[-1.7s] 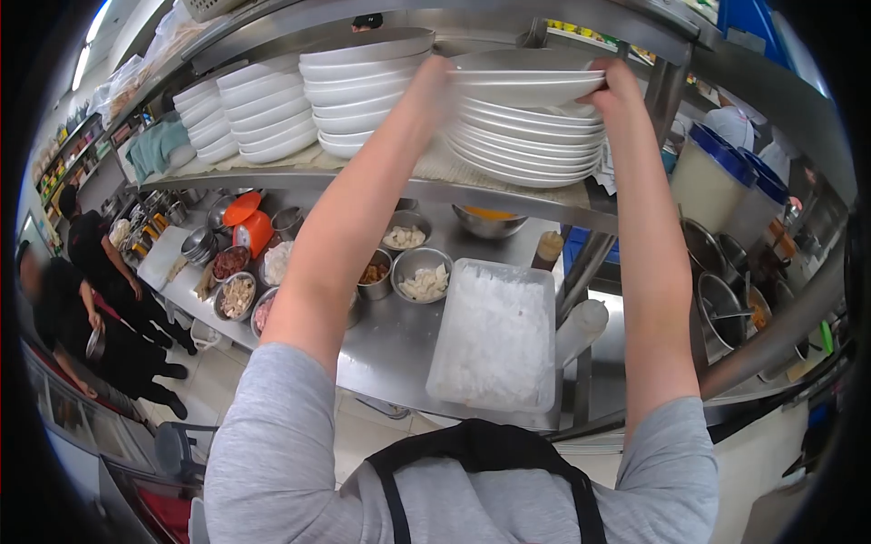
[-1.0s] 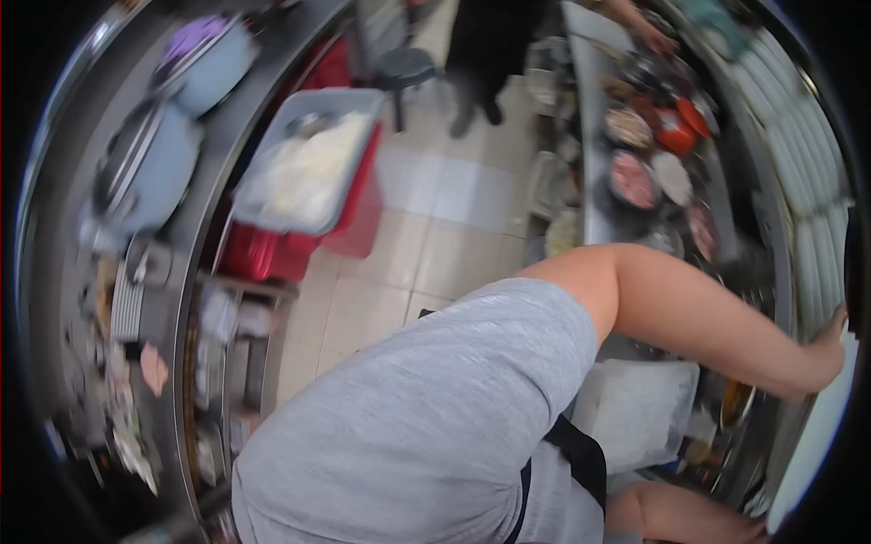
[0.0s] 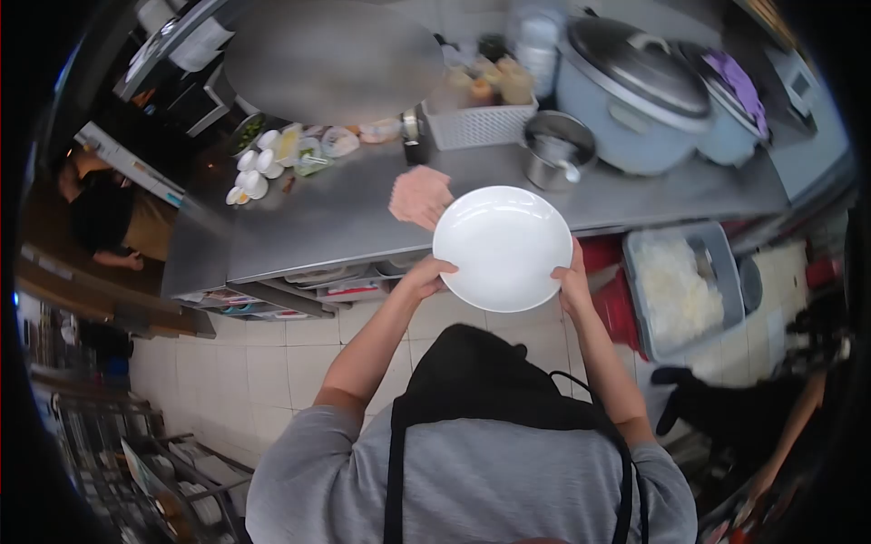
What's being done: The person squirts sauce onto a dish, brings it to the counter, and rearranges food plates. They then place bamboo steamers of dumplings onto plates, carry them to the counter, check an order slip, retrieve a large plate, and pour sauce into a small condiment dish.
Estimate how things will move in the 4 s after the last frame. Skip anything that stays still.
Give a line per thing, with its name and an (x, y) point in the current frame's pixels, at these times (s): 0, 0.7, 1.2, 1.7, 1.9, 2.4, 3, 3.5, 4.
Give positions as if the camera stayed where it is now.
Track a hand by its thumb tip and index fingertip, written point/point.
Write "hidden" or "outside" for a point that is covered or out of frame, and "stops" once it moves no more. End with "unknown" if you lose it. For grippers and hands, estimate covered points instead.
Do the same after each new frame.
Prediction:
large white plate: (502, 249) (445, 185) stops
small metal cup: hidden hidden hidden (558, 147) (559, 146) (563, 113) (559, 97) (544, 81) (380, 160)
white rice paddle: (562, 166) (562, 166) (562, 166) (562, 166) (564, 159) (581, 132) (569, 122) (570, 140) (535, 139)
left hand: (459, 267)/(465, 252) (416, 205)/(411, 201) (489, 117)/(484, 118) (545, 136)/(541, 143) (555, 126)/(550, 130) (557, 90)/(564, 84) (547, 91)/(548, 81) (527, 73)/(525, 64) (366, 169)/(366, 162)
right hand: (556, 272)/(567, 232) (487, 185)/(495, 158) (538, 130)/(544, 136) (577, 157)/(580, 151) (581, 155)/(581, 146) (583, 144)/(584, 145) (590, 135)/(591, 129) (594, 158)/(594, 148) (547, 129)/(545, 118)

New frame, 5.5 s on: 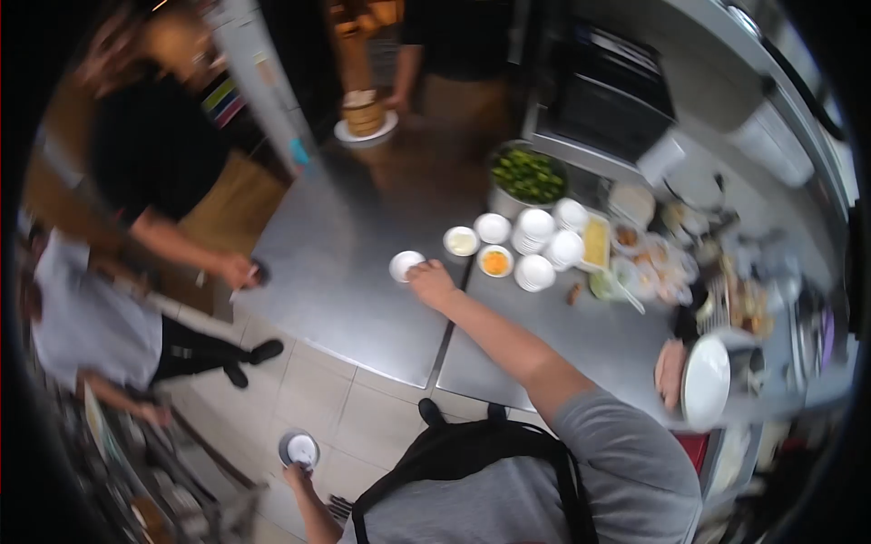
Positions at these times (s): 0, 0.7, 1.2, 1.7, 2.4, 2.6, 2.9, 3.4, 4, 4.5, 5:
small metal cup: (299, 450) (301, 411) (316, 418) (291, 409) (270, 422) (272, 426) (275, 423) (266, 413) (269, 414) (274, 406) (266, 391)
red sauce squeeze bottle: hidden hidden (788, 317) (679, 286) (438, 261) (437, 259) (430, 257) (435, 259) (448, 257) (428, 307) (440, 278)
left hand: (299, 459)/(292, 452) (305, 395)/(304, 391) (311, 428)/(306, 422) (286, 415)/(286, 410) (271, 427)/(270, 420) (272, 431)/(271, 425) (274, 429)/(275, 424) (267, 419)/(266, 415) (271, 419)/(269, 412) (275, 409)/(275, 405) (270, 396)/(270, 398)
right hand: (415, 283)/(409, 274) (746, 317)/(756, 313) (792, 306)/(813, 306) (675, 276)/(710, 256) (423, 272)/(428, 232) (427, 270)/(428, 231) (427, 275)/(424, 237) (439, 270)/(425, 242) (439, 266)/(432, 247) (408, 309)/(429, 270) (428, 280)/(455, 254)

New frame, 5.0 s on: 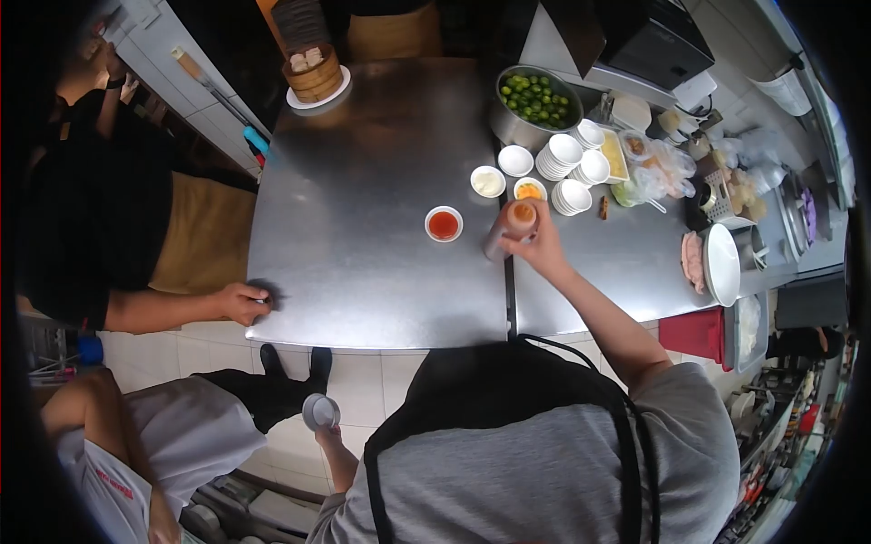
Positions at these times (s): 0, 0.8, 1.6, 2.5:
small metal cup: (320, 412) (324, 426) (338, 399) (513, 343)
red sauce squeeze bottle: (509, 231) (453, 251) (639, 259) (766, 206)
left hand: (327, 416)/(328, 418) (327, 431)/(324, 428) (266, 334)/(265, 335) (523, 357)/(512, 339)
right hand: (501, 237)/(521, 201) (450, 259)/(466, 216) (635, 265)/(660, 238) (762, 206)/(773, 207)

